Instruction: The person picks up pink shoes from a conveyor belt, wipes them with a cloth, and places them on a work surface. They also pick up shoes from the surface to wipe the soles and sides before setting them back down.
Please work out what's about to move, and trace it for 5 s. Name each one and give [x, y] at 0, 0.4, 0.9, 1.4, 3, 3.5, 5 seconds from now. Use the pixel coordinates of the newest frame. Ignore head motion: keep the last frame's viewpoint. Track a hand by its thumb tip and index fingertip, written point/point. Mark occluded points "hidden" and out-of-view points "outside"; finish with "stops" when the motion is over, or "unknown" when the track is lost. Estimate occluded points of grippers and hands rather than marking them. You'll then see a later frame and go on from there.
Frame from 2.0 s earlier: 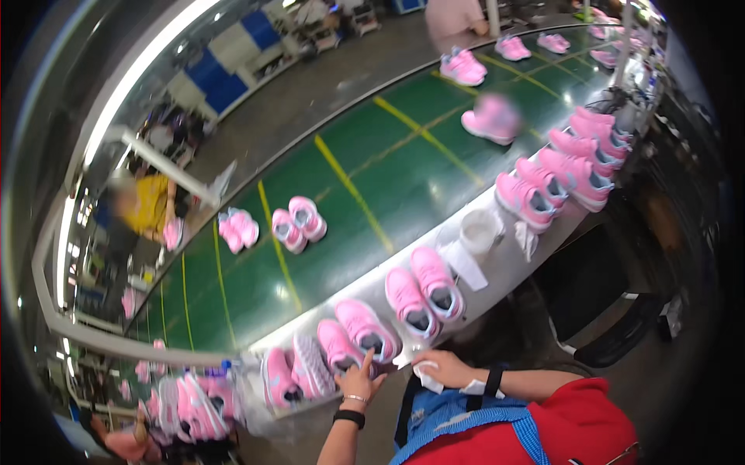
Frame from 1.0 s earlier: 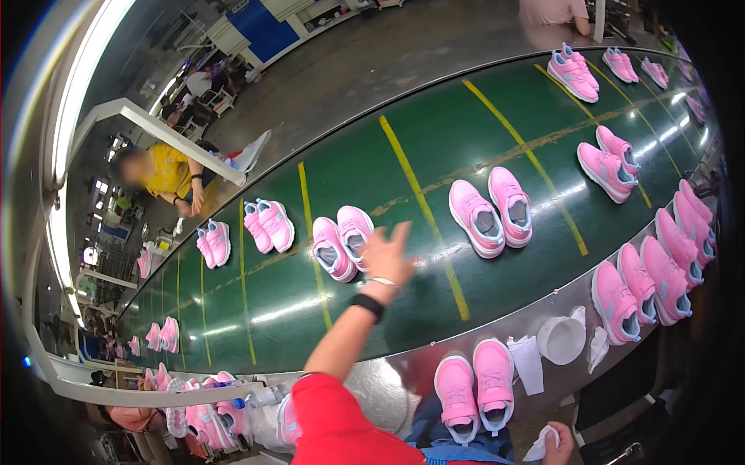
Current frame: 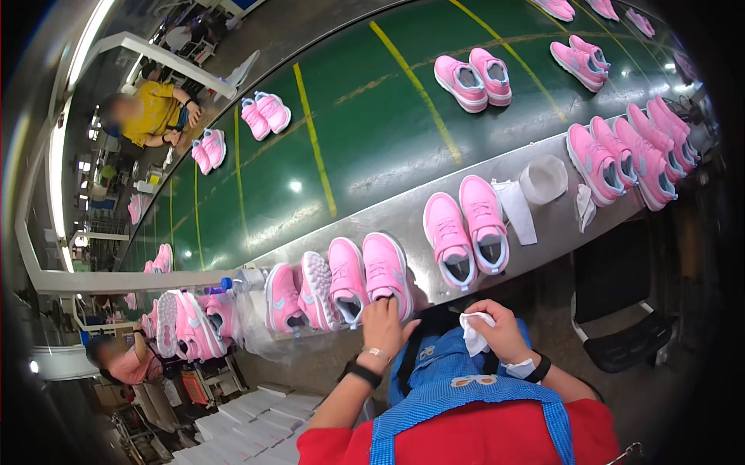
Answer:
pink sneaker: [387, 273] [384, 315] [380, 323] [375, 317] [408, 316] [399, 327] [400, 255]
white wiping cloth: [475, 331] [440, 328] [409, 282] [399, 303] [456, 331] [409, 298] [433, 341]
left hand: [411, 320]/[398, 302] [390, 337]/[392, 338] [391, 355]/[383, 357] [384, 356]/[385, 354] [382, 337]/[399, 323] [383, 355]/[392, 338] [401, 316]/[411, 311]
right hand: [471, 320]/[467, 314] [439, 323]/[437, 316] [408, 280]/[407, 278] [397, 298]/[396, 294] [460, 328]/[454, 314] [409, 299]/[410, 290] [431, 337]/[430, 331]

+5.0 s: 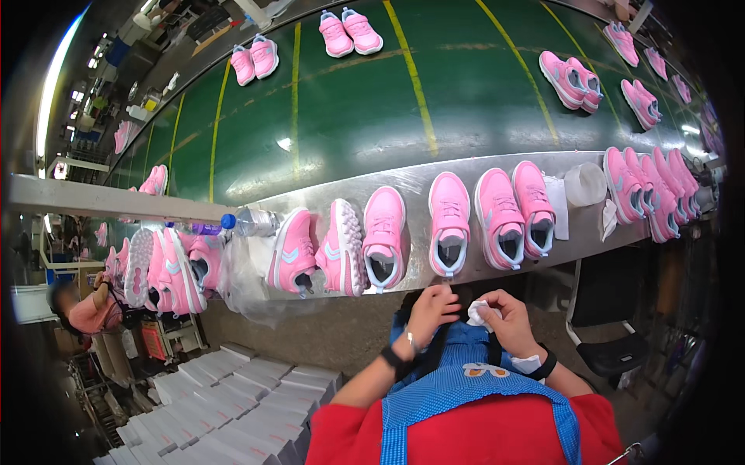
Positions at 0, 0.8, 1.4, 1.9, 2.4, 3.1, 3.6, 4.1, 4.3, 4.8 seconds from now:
pink sneaker: [384, 236] [393, 265] [403, 272] [407, 275] [406, 276] [408, 278] [405, 272] [396, 229] [403, 226] [397, 222]
white wiping cloth: [480, 314] [417, 301] [429, 295] [432, 295] [429, 306] [430, 301] [437, 305] [564, 270] [600, 234] [573, 186]
left hand: [438, 285]/[443, 282] [403, 306]/[402, 299] [413, 320]/[409, 316] [407, 324]/[404, 317] [406, 325]/[396, 323] [407, 327]/[398, 322] [401, 318]/[393, 315] [399, 287]/[394, 263] [402, 269]/[400, 241] [415, 281]/[407, 267]
right hand: [479, 309]/[477, 303] [415, 301]/[418, 291] [421, 294]/[430, 291] [421, 297]/[431, 296] [420, 302]/[430, 301] [420, 301]/[426, 302] [434, 297]/[438, 296] [563, 262]/[565, 250] [592, 230]/[597, 220] [575, 189]/[573, 186]

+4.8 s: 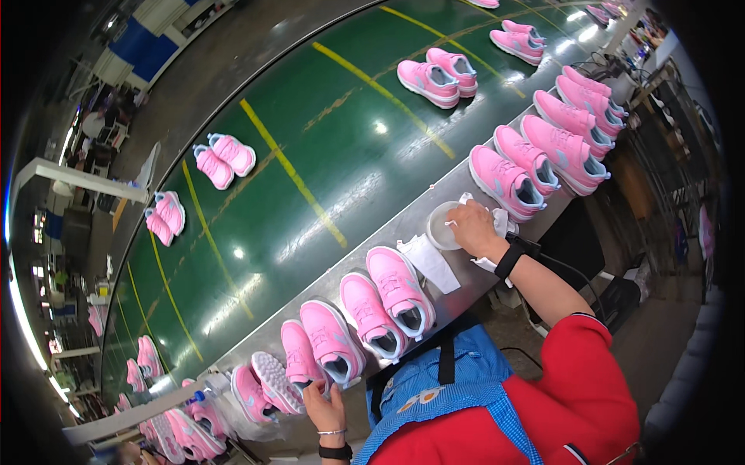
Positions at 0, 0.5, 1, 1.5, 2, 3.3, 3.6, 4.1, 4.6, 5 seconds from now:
pink sneaker: [300, 355] [299, 355] [324, 403] [342, 405] [345, 403] [344, 403] [345, 403] [345, 402] [344, 403] [339, 402]
white wiping cloth: [452, 223] [468, 215] [359, 411] [364, 414] [370, 406] [364, 410] [359, 407] [360, 410] [355, 406] [354, 409]
left hand: [337, 388]/[325, 382] [323, 390]/[298, 384] [335, 425]/[330, 423] [364, 431]/[357, 422] [369, 431]/[362, 426] [365, 432]/[359, 435] [365, 432]/[361, 434] [366, 432]/[362, 435] [364, 432]/[358, 436] [360, 430]/[354, 434]
right hand: [454, 225]/[452, 223] [464, 221]/[463, 213] [353, 414]/[352, 409] [358, 417]/[361, 409] [363, 410]/[366, 405] [359, 416]/[360, 409] [358, 413]/[358, 407] [359, 416]/[358, 410] [354, 411]/[354, 406] [349, 416]/[351, 409]

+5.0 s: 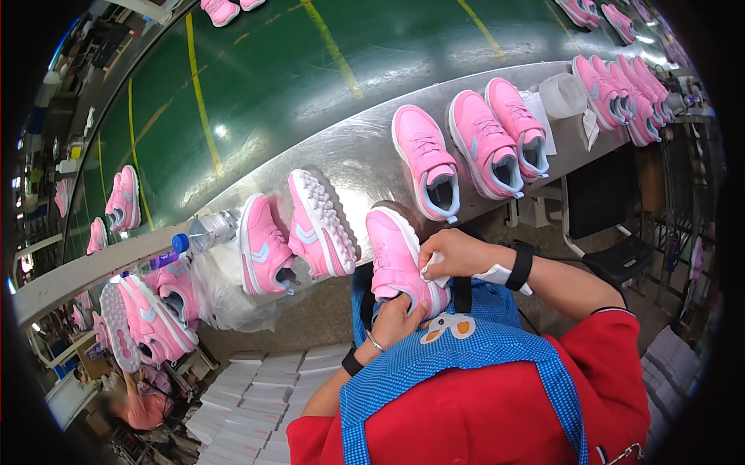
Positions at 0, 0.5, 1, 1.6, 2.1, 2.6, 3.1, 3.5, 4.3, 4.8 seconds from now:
pink sneaker: [400, 260] [398, 261] [398, 261] [394, 260] [392, 260] [383, 256] [385, 242] [371, 196] [382, 203] [382, 203]
white wiping cloth: [433, 266] [431, 269] [424, 258] [423, 266] [416, 258] [438, 292] [418, 246] [470, 254] [434, 297] [332, 304]
left hand: [426, 304]/[410, 313] [425, 305]/[408, 315] [424, 305]/[406, 316] [420, 305]/[403, 316] [417, 307]/[400, 319] [407, 300]/[395, 311] [407, 297]/[396, 299] [402, 246]/[388, 243] [412, 279]/[414, 281] [310, 296]/[314, 281]
right hand: [427, 276]/[427, 268] [424, 275]/[428, 266] [421, 273]/[425, 264] [419, 275]/[422, 268] [412, 268]/[414, 259] [433, 299]/[432, 291] [424, 255]/[420, 245] [474, 242]/[460, 234] [455, 286]/[447, 285] [315, 281]/[310, 276]

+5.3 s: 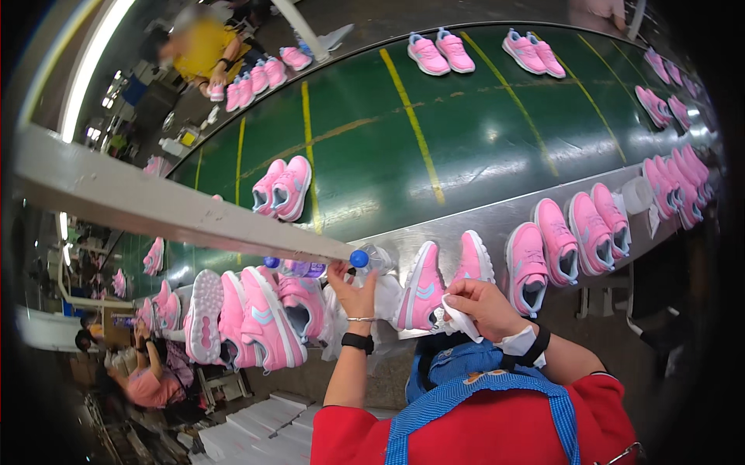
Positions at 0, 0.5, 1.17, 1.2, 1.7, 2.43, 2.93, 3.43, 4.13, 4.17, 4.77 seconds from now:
pink sneaker: [526, 267] [526, 267] [526, 267] [526, 267] [526, 267] [526, 267] [524, 263] [514, 278] stops
white wiping cloth: [460, 317] [461, 314] [465, 315] [465, 316] [465, 316] [530, 350] [550, 334] [531, 318] stops
clear plastic bottle with blue cap: [369, 263] [382, 261] [396, 260] [397, 260] [395, 256] [358, 256] [394, 253] stops
left hand: [374, 274]/[342, 265] [391, 267]/[360, 248] [400, 279]/[420, 253] [400, 278]/[421, 254] [390, 272]/[423, 256] [366, 258]/[338, 242] [517, 311]/[512, 299] [508, 312]/[497, 329] [511, 318]/[501, 330] [511, 319]/[500, 331] [515, 313]/[501, 332]
right hand: [450, 298]/[445, 296] [456, 295]/[451, 290] [445, 275]/[442, 272] [446, 275]/[443, 272] [441, 273]/[438, 272] [528, 334]/[523, 330] [549, 319]/[545, 318] [529, 307]/[526, 307] [521, 304]/[522, 302] stops

